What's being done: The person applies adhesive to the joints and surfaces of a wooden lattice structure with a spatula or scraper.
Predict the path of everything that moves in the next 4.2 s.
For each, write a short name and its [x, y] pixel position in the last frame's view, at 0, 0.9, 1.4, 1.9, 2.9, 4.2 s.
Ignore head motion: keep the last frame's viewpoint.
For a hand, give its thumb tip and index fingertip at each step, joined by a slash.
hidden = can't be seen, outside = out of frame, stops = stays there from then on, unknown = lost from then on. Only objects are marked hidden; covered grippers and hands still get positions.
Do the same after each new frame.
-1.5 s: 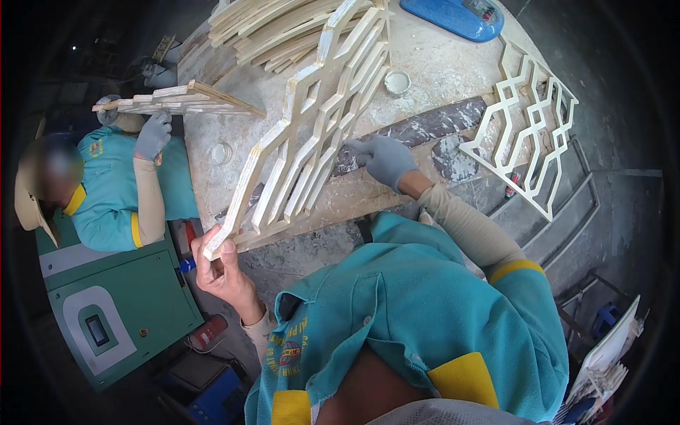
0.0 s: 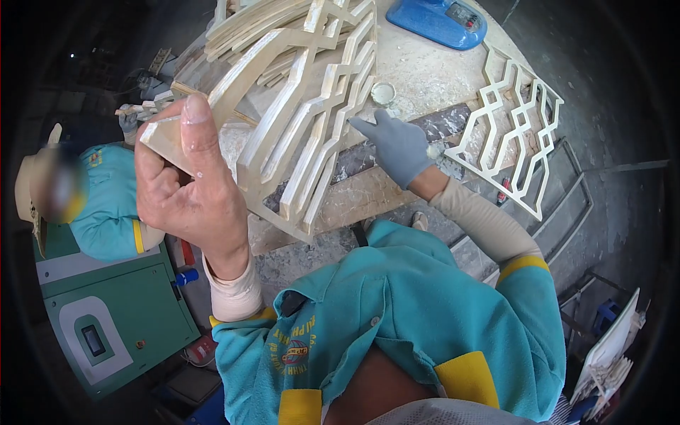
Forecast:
wooden lattice panel: [297, 119] [321, 96] [326, 98] [307, 115] [295, 132] [278, 175]
small spatula: [354, 121] [359, 133] [358, 132] [404, 114] [383, 101] [328, 166]
left hand: [198, 101]/[199, 110] [191, 93]/[193, 102] [196, 84]/[198, 97] [185, 197]/[186, 183] [195, 236]/[206, 234] [178, 291]/[188, 290]
right hand: [375, 145]/[360, 125] [371, 138]/[362, 137] [375, 148]/[354, 128] [410, 122]/[404, 115] [395, 108]/[396, 107] [345, 180]/[329, 167]

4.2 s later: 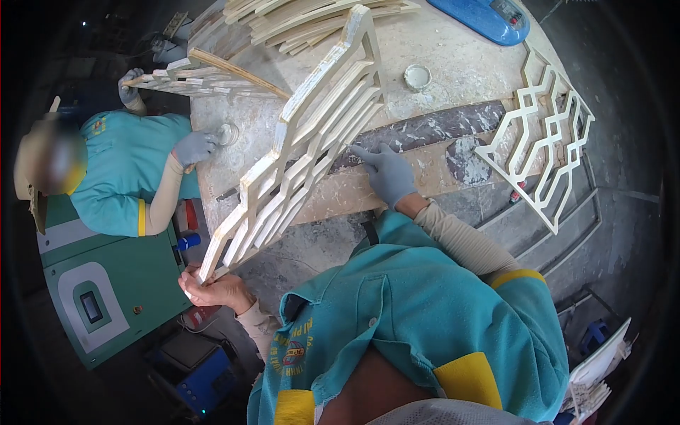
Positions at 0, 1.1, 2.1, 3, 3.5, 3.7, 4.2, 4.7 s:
wooden lattice panel: [297, 154] [302, 151] [302, 150] [303, 157] [310, 159] [312, 158] [311, 159] [299, 157]
small spatula: [353, 149] [355, 145] [349, 152] [353, 149] [344, 139] [337, 152] [348, 146] [369, 130]
left hand: [181, 276]/[192, 274] [183, 277]/[192, 274] [182, 273]/[192, 272] [191, 273]/[204, 288] [198, 279]/[213, 293] [201, 279]/[214, 292] [202, 278]/[216, 293] [187, 267]/[204, 286]
right hand: [370, 165]/[354, 150] [365, 153]/[355, 144] [363, 163]/[348, 153] [379, 172]/[360, 145] [372, 156]/[349, 137] [363, 170]/[340, 152] [369, 164]/[351, 144] [379, 155]/[369, 134]

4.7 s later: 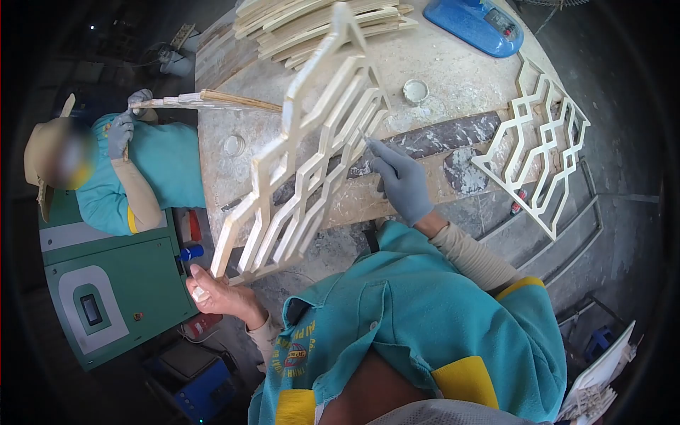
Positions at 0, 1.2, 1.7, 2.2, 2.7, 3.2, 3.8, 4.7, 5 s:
wooden lattice panel: [303, 165] [310, 152] [306, 149] [304, 154] [305, 148] [313, 143] stops
small spatula: [369, 140] [374, 128] [376, 124] [360, 145] [367, 129] [382, 115] [401, 170] [367, 145] [375, 131]
left hand: [192, 266]/[208, 285] [181, 256]/[199, 274] [179, 250]/[194, 260] [180, 251]/[197, 261] [181, 249]/[199, 266] [179, 249]/[199, 267] [180, 251]/[199, 269] [180, 248]/[199, 265] [181, 248]/[200, 263]
right hand: [379, 164]/[369, 144] [390, 149]/[375, 126] [392, 144]/[377, 124] [379, 162]/[363, 144] [379, 150]/[366, 129] [394, 141]/[380, 117] [388, 144]/[381, 143] [377, 164]/[367, 140] [375, 151]/[364, 135]

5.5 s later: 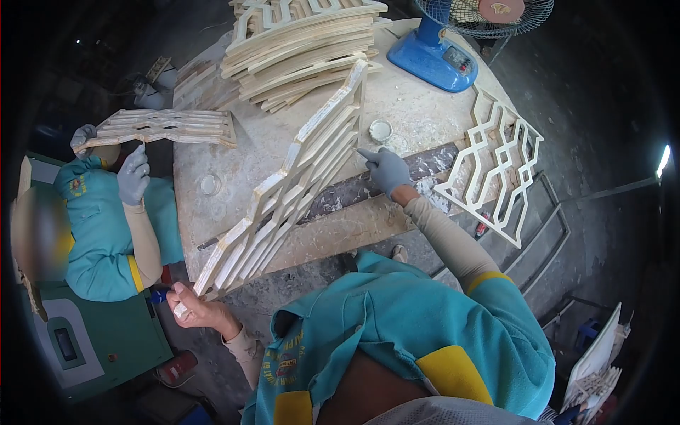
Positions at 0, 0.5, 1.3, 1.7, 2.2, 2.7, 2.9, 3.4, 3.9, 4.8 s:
small spatula: [359, 150] [358, 151] [374, 143] [382, 139] [376, 144] [369, 149] [343, 155] [348, 145] [334, 157] hidden
right hand: [369, 164]/[359, 152] [370, 160]/[361, 153] [389, 135]/[392, 132] [390, 143]/[393, 146] [390, 134]/[394, 130] [384, 157]/[377, 153] [368, 160]/[348, 153] [374, 144]/[350, 145] [360, 158]/[337, 156] [363, 175]/[343, 160]

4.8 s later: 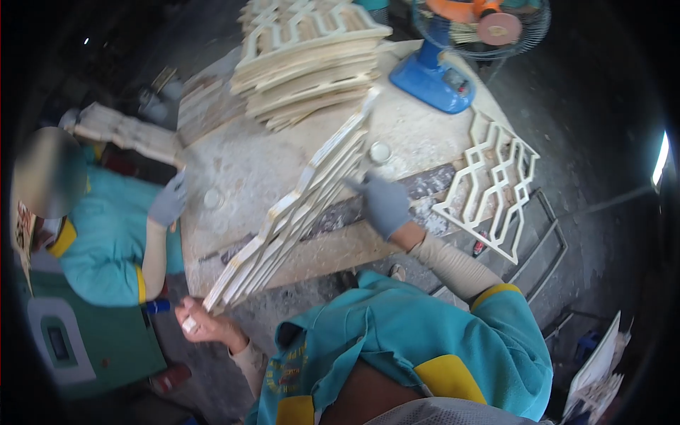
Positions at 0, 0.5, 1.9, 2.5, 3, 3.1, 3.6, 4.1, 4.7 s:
wooden lattice panel: [303, 206] [299, 204] [305, 209] [289, 209] [283, 213] [282, 213] [299, 207] [304, 203] [302, 203]
small spatula: hidden hidden [363, 168] [355, 189] [332, 180] [330, 180] [368, 176] [365, 176] [351, 174]
left hand: [185, 298]/[202, 311] [182, 297]/[200, 316] [186, 301]/[202, 319] [172, 284]/[189, 305] [181, 285]/[194, 309] [180, 286]/[194, 311] [186, 285]/[199, 306] [188, 283]/[201, 302] [187, 280]/[200, 300]
right hand: [367, 195]/[348, 180] [368, 191]/[349, 175] [378, 182]/[368, 167] [357, 195]/[353, 197] [335, 190]/[334, 191] [333, 192]/[331, 194] [390, 199]/[374, 176] [387, 198]/[361, 171] [377, 204]/[356, 174]

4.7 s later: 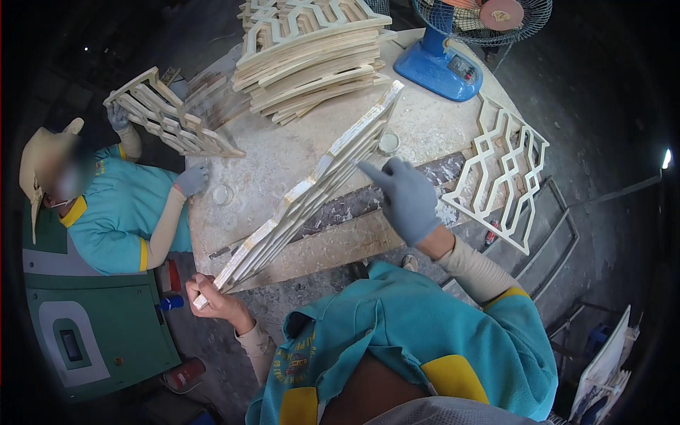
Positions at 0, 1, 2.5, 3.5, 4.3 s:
small spatula: [358, 164] [361, 167] [358, 175] [375, 144] [378, 155]
right hand: [385, 193]/[362, 163] [390, 190]/[369, 163] [383, 192]/[362, 175] [390, 166]/[378, 148] [408, 180]/[387, 152]

